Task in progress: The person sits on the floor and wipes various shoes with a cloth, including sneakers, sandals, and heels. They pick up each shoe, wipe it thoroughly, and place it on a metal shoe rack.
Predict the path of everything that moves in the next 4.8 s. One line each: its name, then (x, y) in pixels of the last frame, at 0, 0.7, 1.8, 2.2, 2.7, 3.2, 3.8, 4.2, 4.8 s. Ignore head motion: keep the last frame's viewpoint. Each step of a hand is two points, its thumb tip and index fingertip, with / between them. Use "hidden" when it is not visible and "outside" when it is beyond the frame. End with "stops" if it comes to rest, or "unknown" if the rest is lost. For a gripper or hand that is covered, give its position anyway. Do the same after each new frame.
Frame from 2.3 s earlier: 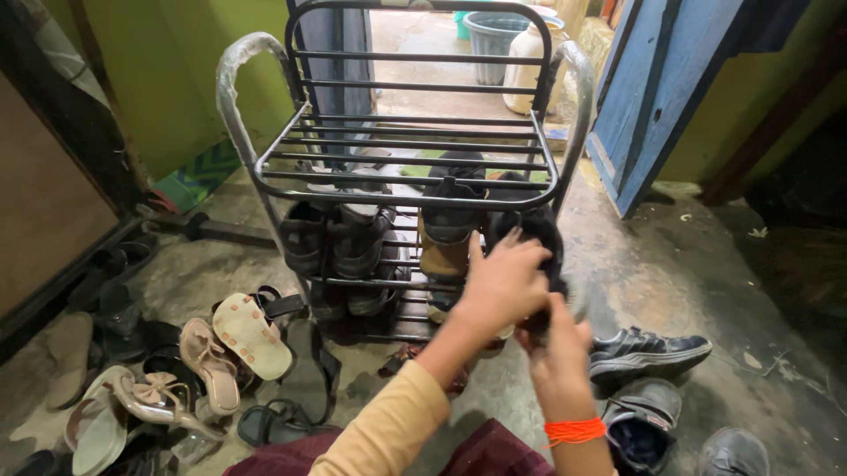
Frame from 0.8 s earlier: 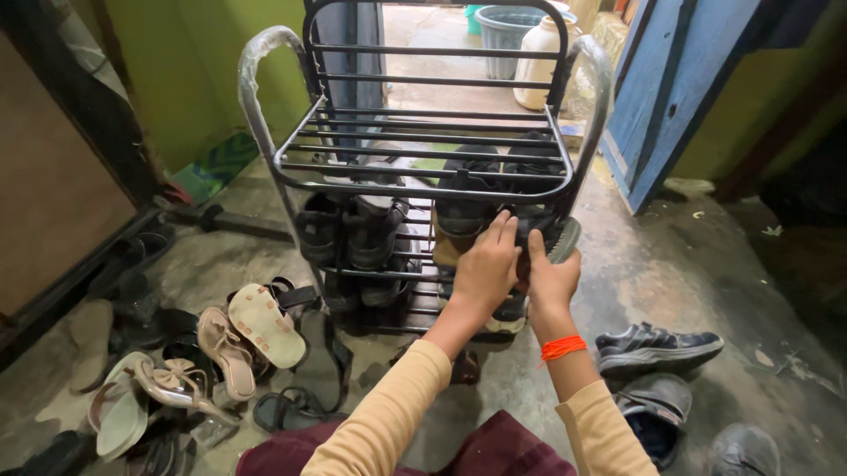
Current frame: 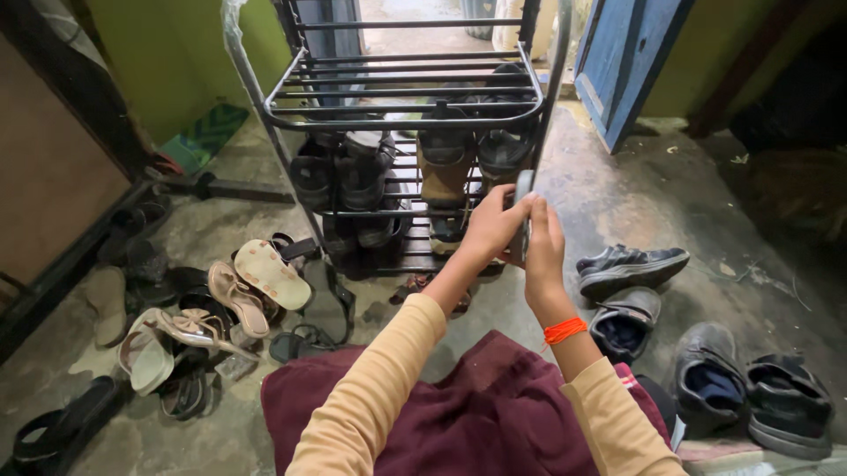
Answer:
small grey-soled sandal: (523, 212) (513, 280) (503, 315) stops
black strap shoe with grey sole: (630, 270) (630, 270) (620, 255) (474, 294) (389, 300) (394, 294) (409, 271) (403, 280) (375, 248)
dark cloth with orange stripes: (421, 286) (421, 286) (421, 286) (421, 286) (421, 286) (424, 282) (450, 265) (432, 230) (453, 159)
left hand: (531, 198)/(514, 189) (520, 264)/(495, 248) (533, 259)/(522, 248) (469, 273)/(470, 280) (393, 315)/(389, 317) (379, 303)/(390, 305) (381, 276)/(407, 265) (399, 257)/(431, 248) (427, 233)/(440, 233)
right hand: (543, 202)/(525, 200) (526, 265)/(520, 262) (581, 280)/(586, 271) (463, 302)/(473, 281) (405, 320)/(401, 310) (428, 306)/(425, 280) (468, 252)/(460, 253) (429, 246)/(441, 230) (462, 161)/(458, 151)

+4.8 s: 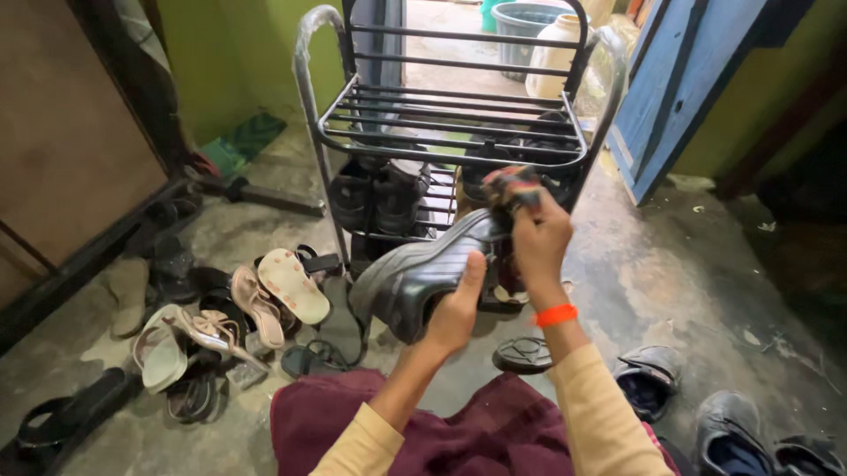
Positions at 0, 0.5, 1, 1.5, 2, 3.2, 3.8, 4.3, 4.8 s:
black strap shoe with grey sole: (426, 275) (424, 276) (444, 262) (422, 271) (435, 267) (386, 253) (364, 267) (454, 335) (387, 260)
dark cloth with orange stripes: (511, 196) (488, 224) (530, 159) (511, 189) (510, 188) (421, 231) (448, 234) (395, 247) (468, 204)
left hand: (476, 265)/(484, 266) (510, 314)/(497, 256) (502, 290)/(504, 240) (474, 271)/(494, 259) (403, 254)/(437, 244) (362, 271)/(383, 251) (368, 262)/(400, 248) (436, 272)/(437, 252) (401, 238)/(437, 232)
right hand: (518, 199)/(515, 188) (506, 250)/(504, 205) (537, 180)/(546, 169) (512, 225)/(517, 209) (511, 214)/(523, 208) (416, 258)/(421, 234) (470, 254)/(439, 241) (431, 252)/(409, 256) (452, 253)/(450, 233)

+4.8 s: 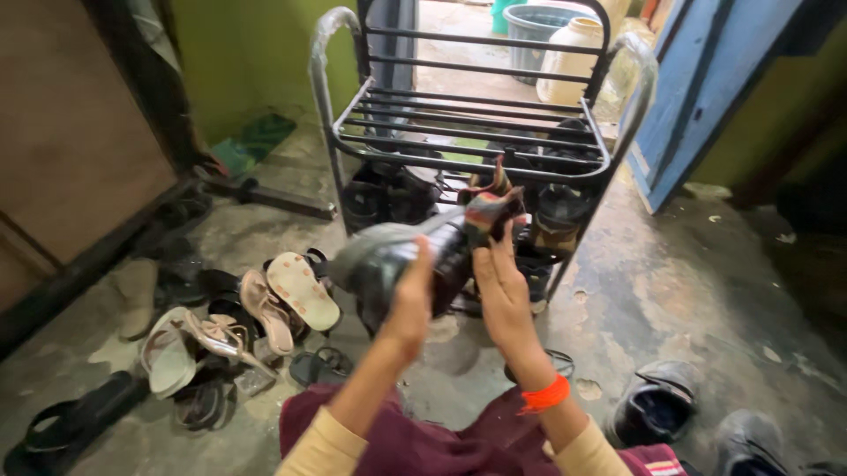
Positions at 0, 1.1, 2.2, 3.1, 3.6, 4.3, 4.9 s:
black strap shoe with grey sole: (404, 264) (458, 305) (485, 275) (489, 266) stops
dark cloth with orange stripes: (491, 208) (478, 377) (491, 316) (504, 290) (530, 313) (625, 368) (712, 425)
left hand: (419, 242)/(454, 236) (425, 287)/(457, 276) (471, 296)/(451, 274) (493, 266)/(476, 245) (535, 281)/(533, 280) (621, 342)/(616, 326) (713, 406)/(714, 386)
right hand: (473, 258)/(470, 238) (448, 387)/(468, 354) (501, 291)/(503, 289) (515, 261)/(519, 270) (547, 286)/(528, 298) (639, 357)/(647, 352) (730, 427)/(764, 425)

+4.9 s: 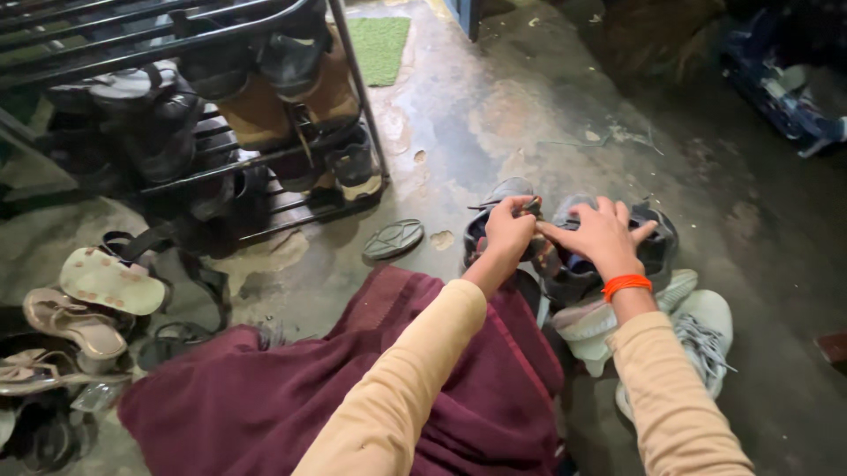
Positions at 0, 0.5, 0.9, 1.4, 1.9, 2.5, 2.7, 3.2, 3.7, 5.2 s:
black strap shoe with grey sole: (654, 238) (647, 236) (634, 231) (559, 173) (316, 217) (312, 279) (305, 278) (324, 275) (328, 263) (238, 141)
dark cloth with orange stripes: (535, 235) (549, 253) (549, 258) (505, 231) (315, 263) (278, 302) (262, 291) (334, 221) (362, 267) (112, 232)
left hand: (530, 219)/(530, 200) (542, 236)/(544, 215) (542, 233)/(542, 216) (494, 207)/(495, 188) (308, 218)/(309, 218) (288, 326)/(283, 274) (266, 301)/(259, 282) (312, 253)/(312, 259) (295, 273)/(320, 259) (133, 192)/(161, 178)
right hand: (542, 232)/(572, 216) (598, 264)/(598, 240) (616, 248)/(610, 237) (536, 211)/(531, 191) (308, 257)/(305, 232) (320, 289)/(320, 266) (313, 290)/(313, 268) (336, 213)/(342, 206) (361, 283)/(362, 250) (124, 246)/(137, 223)

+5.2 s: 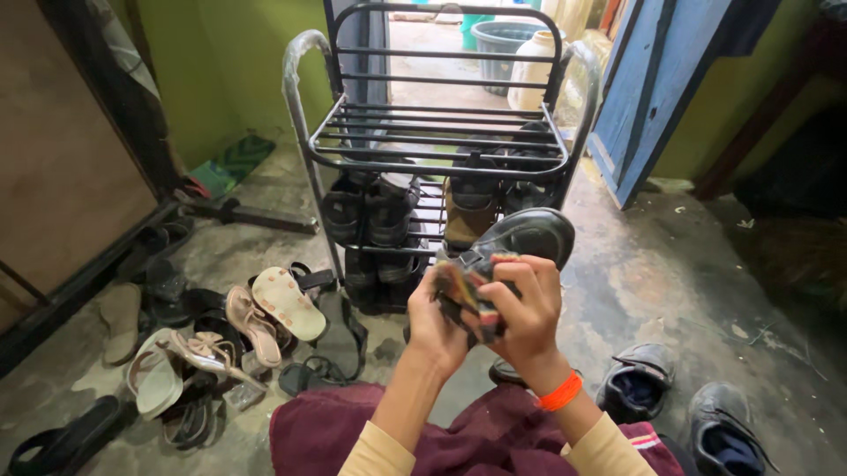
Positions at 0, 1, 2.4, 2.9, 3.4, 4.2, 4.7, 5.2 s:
black strap shoe with grey sole: (510, 254) (431, 291) (401, 282) (421, 290) (433, 284) (436, 275) (475, 234) (445, 249)
dark cloth with orange stripes: (466, 294) (525, 206) (426, 259) (475, 204) (517, 228) (522, 213) (543, 257) (506, 261)
left hand: (435, 264)/(461, 262) (509, 313)/(493, 264) (465, 301)/(467, 280) (464, 308)/(468, 276) (485, 303)/(480, 294) (451, 257)/(484, 257) (424, 251)/(457, 242) (414, 271)/(452, 254)
right hand: (464, 303)/(488, 294) (529, 219)/(520, 213) (431, 267)/(430, 234) (464, 202)/(470, 201) (509, 220)/(508, 219) (517, 206)/(522, 188) (523, 245)/(520, 234) (522, 256)/(498, 222)

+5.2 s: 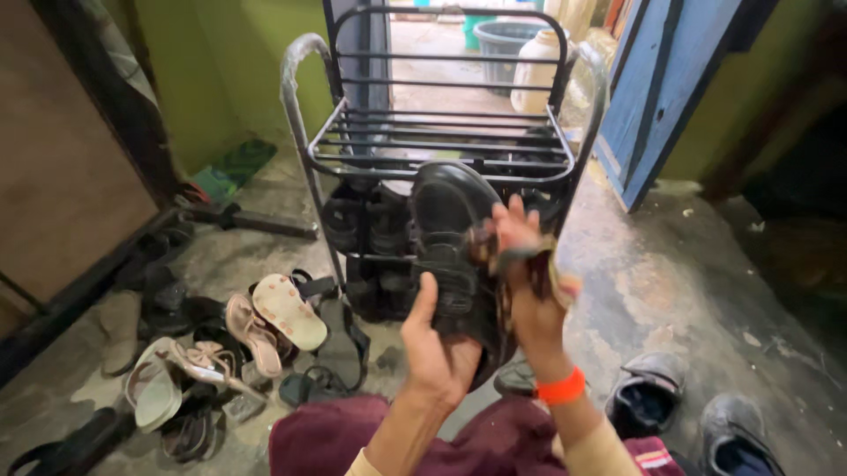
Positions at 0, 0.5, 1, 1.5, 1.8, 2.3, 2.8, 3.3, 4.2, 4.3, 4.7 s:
black strap shoe with grey sole: (457, 251) (417, 200) (414, 269) (431, 223) (430, 216) (452, 226) (435, 230) (447, 233) (425, 242) (422, 240) (430, 216)
dark cloth with orange stripes: (523, 264) (531, 258) (431, 211) (482, 301) (477, 258) (458, 312) (521, 250) (569, 220) (511, 104) (503, 89) (485, 274)
left hand: (424, 275)/(464, 256) (374, 223)/(412, 196) (428, 245)/(473, 237) (374, 201)/(418, 190) (390, 201)/(436, 190) (401, 198)/(442, 198) (346, 214)/(389, 191) (486, 266)/(484, 248) (423, 236)/(446, 239) (434, 245)/(438, 213) (367, 214)/(419, 198)
right hand: (540, 259)/(513, 222) (550, 243)/(542, 216) (426, 221)/(447, 221) (475, 276)/(476, 250) (462, 224)/(463, 179) (448, 291)/(451, 303) (534, 242)/(504, 224) (556, 219)/(551, 211) (508, 94)/(514, 70) (496, 89)/(493, 76) (491, 287)/(491, 266)

